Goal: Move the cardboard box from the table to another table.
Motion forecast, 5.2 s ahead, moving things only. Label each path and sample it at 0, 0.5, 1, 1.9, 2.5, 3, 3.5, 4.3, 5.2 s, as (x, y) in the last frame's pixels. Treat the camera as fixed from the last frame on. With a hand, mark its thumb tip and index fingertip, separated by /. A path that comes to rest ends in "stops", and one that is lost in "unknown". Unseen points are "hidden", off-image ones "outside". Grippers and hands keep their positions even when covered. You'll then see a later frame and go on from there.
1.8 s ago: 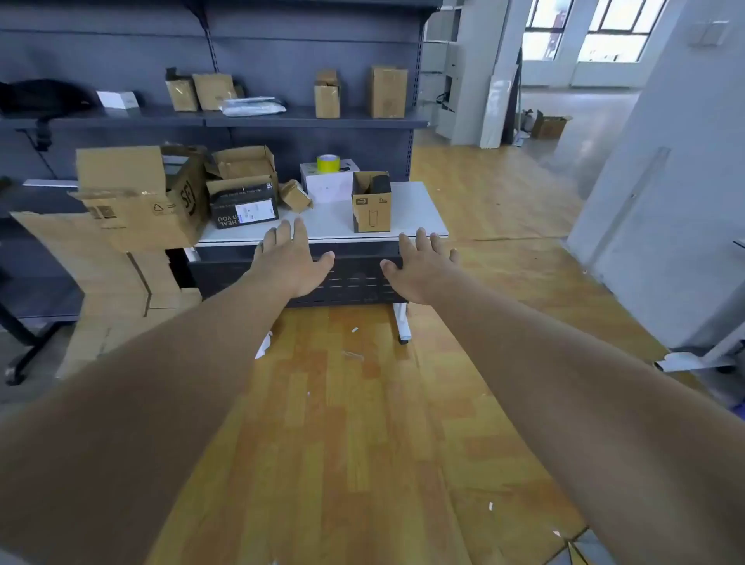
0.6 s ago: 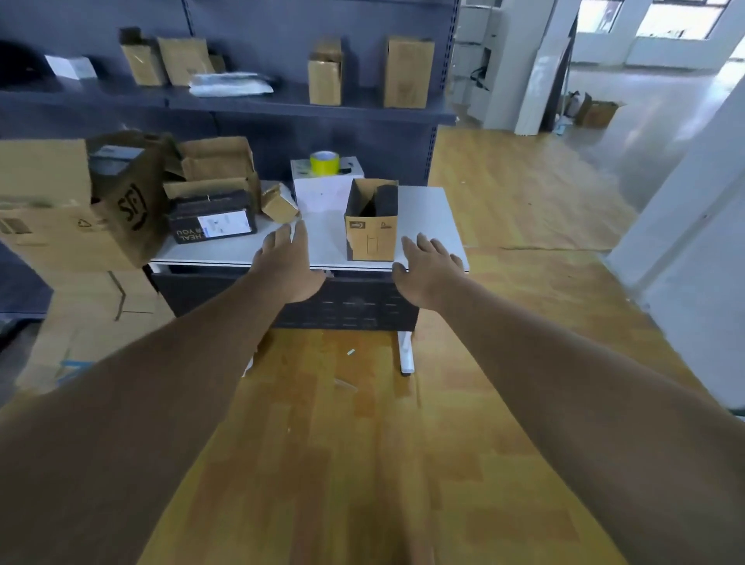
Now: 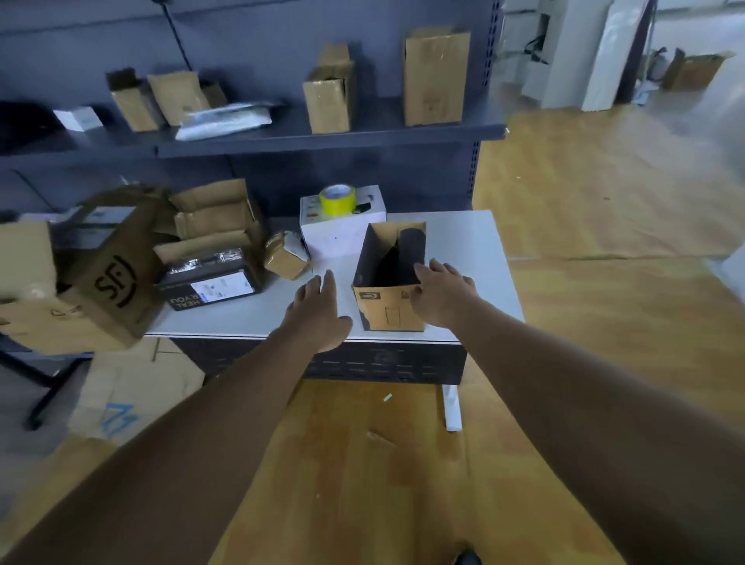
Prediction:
brown and black glassware box: (389, 277) (392, 272) (400, 260) outside outside outside outside hidden hidden
left hand: (347, 314)/(330, 264) (362, 267)/(348, 256) (362, 261)/(356, 265) (688, 316)/(684, 334) outside outside outside unknown
right hand: (415, 287)/(417, 265) (421, 261)/(426, 261) (417, 260)/(422, 263) outside outside outside unknown

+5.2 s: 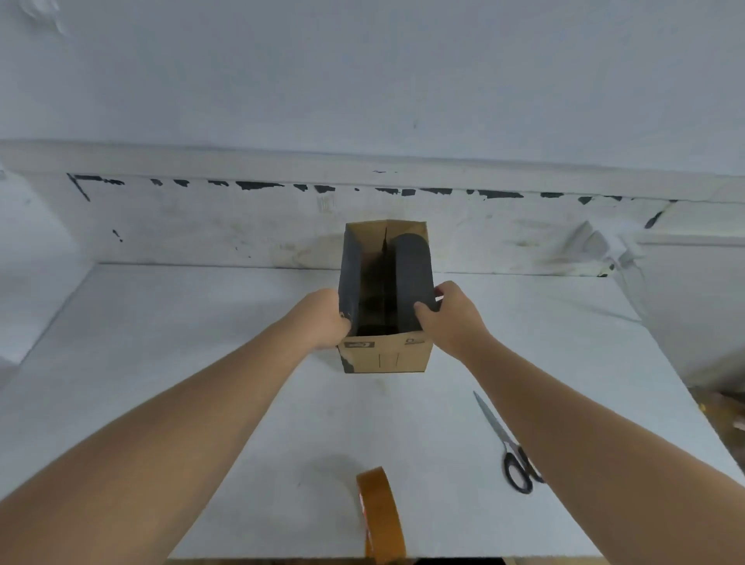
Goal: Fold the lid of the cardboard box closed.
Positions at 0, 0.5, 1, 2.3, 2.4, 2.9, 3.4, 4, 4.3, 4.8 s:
brown and black glassware box: (385, 298) (410, 293) (420, 331) (441, 415) (441, 416) (435, 422) (438, 424) (448, 416) (420, 412) (418, 416)
left hand: (346, 320)/(347, 321) (376, 310)/(373, 310) (389, 319)/(375, 340) (401, 403)/(394, 387) (400, 404)/(392, 386) (389, 401)/(395, 391) (388, 409)/(410, 412) (415, 401)/(427, 394) (416, 406)/(420, 390) (434, 401)/(434, 387)
right hand: (416, 302)/(429, 295) (436, 295)/(445, 290) (451, 313)/(453, 320) (467, 422)/(466, 404) (469, 423)/(467, 406) (473, 419)/(474, 384) (491, 405)/(479, 398) (444, 417)/(440, 411) (437, 413)/(432, 413) (443, 415)/(441, 415)

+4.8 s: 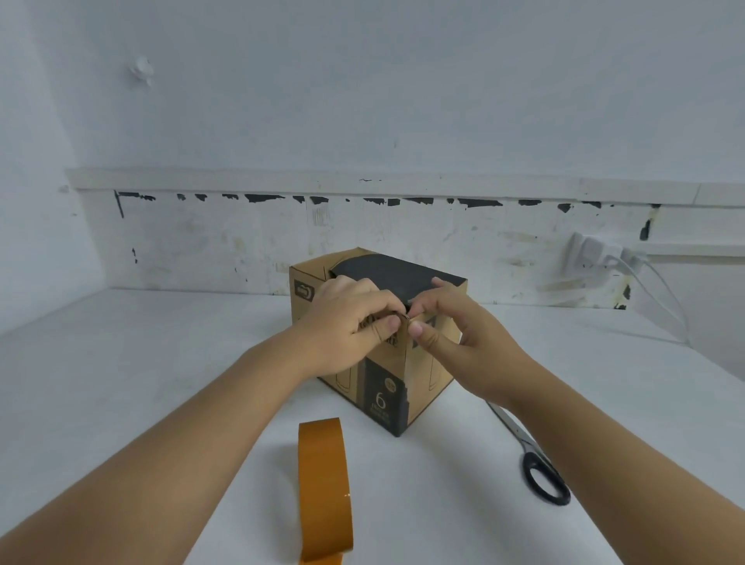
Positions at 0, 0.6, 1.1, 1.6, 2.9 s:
brown and black glassware box: (382, 338) (374, 335) stops

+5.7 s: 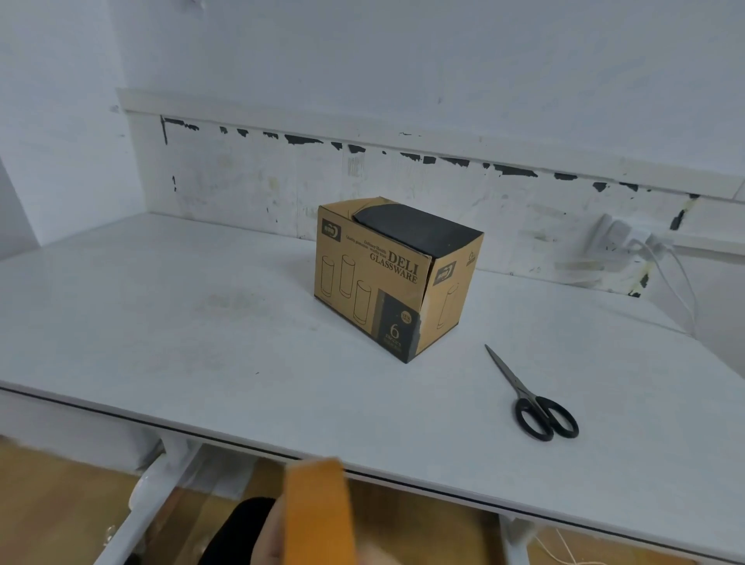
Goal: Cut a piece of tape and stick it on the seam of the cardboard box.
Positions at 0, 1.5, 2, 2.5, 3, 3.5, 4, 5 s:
black-handled scissors: (530, 398) (530, 398) (530, 398) (530, 398) (530, 398) (530, 398) (540, 397) outside

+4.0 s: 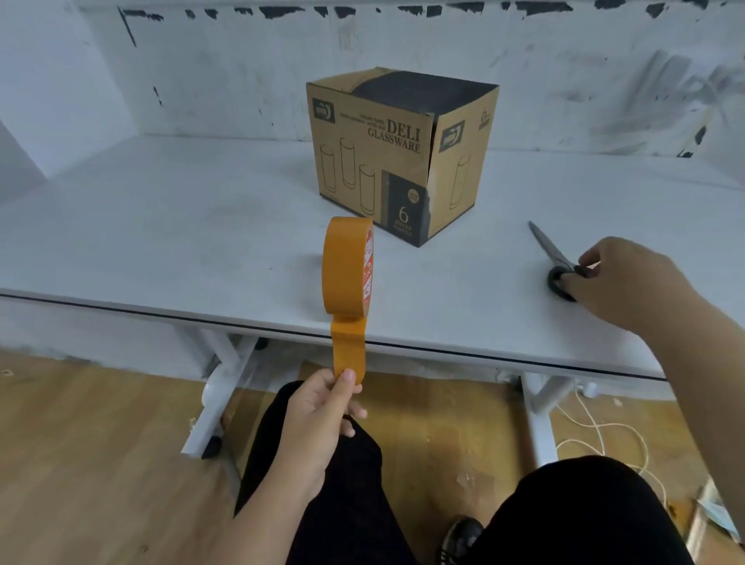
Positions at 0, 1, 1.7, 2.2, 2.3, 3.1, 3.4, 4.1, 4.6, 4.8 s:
black-handled scissors: (561, 264) (473, 405) (442, 384) (391, 361) (392, 360) (499, 345) (474, 293) (469, 296) stops
small piece of orange tape: hidden hidden hidden hidden hidden (333, 433) (361, 396) (467, 254) (479, 202) (447, 142)
left hand: (353, 373)/(363, 379) (354, 380)/(358, 391) (353, 381)/(357, 392) (354, 377)/(359, 392) (353, 377)/(357, 393) (339, 422)/(338, 452) unknown
right hand: (562, 276)/(585, 276) (512, 449)/(498, 403) (459, 411)/(477, 395) (402, 375)/(435, 365) (403, 370)/(436, 362) (533, 351)/(518, 307) (495, 301)/(503, 286) (492, 240)/(464, 263) (490, 191)/(480, 221) (460, 137)/(448, 150)

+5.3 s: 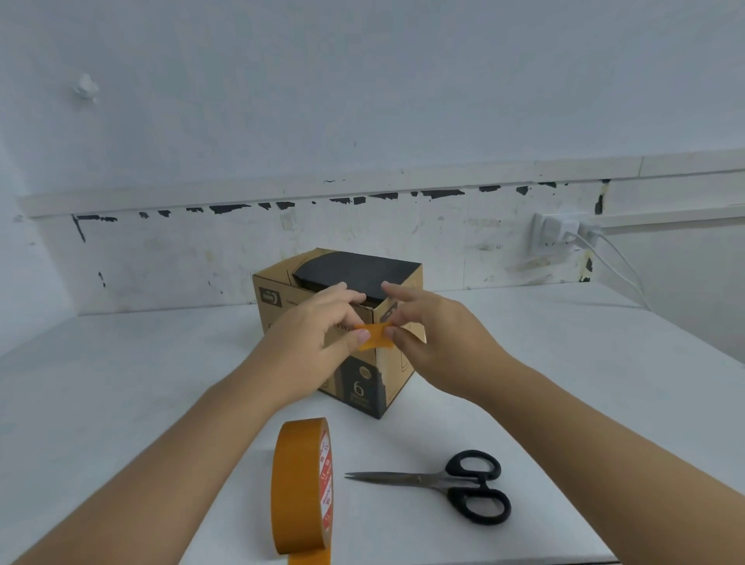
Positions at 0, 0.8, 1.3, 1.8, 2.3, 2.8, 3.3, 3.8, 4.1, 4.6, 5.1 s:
small piece of orange tape: (375, 337) (374, 327) (373, 326) (373, 323) (373, 322) (375, 322) (370, 326) (373, 323) (372, 319) (374, 314) (373, 326)
left hand: (366, 330)/(365, 340) (362, 320)/(367, 319) (359, 321)/(364, 316) (360, 319)/(363, 318) (365, 315)/(356, 324) (365, 312)/(371, 294) (366, 308)/(369, 298) (367, 306)/(373, 309) (365, 329)/(371, 304) (379, 321)/(375, 306) (372, 311)/(377, 307)
right hand: (384, 331)/(379, 338) (382, 322)/(377, 330) (383, 321)/(383, 331) (384, 316)/(385, 326) (380, 313)/(385, 323) (380, 310)/(372, 297) (374, 310)/(372, 299) (377, 309)/(374, 310) (378, 323)/(374, 309) (374, 320)/(374, 309) (374, 314)/(372, 309)

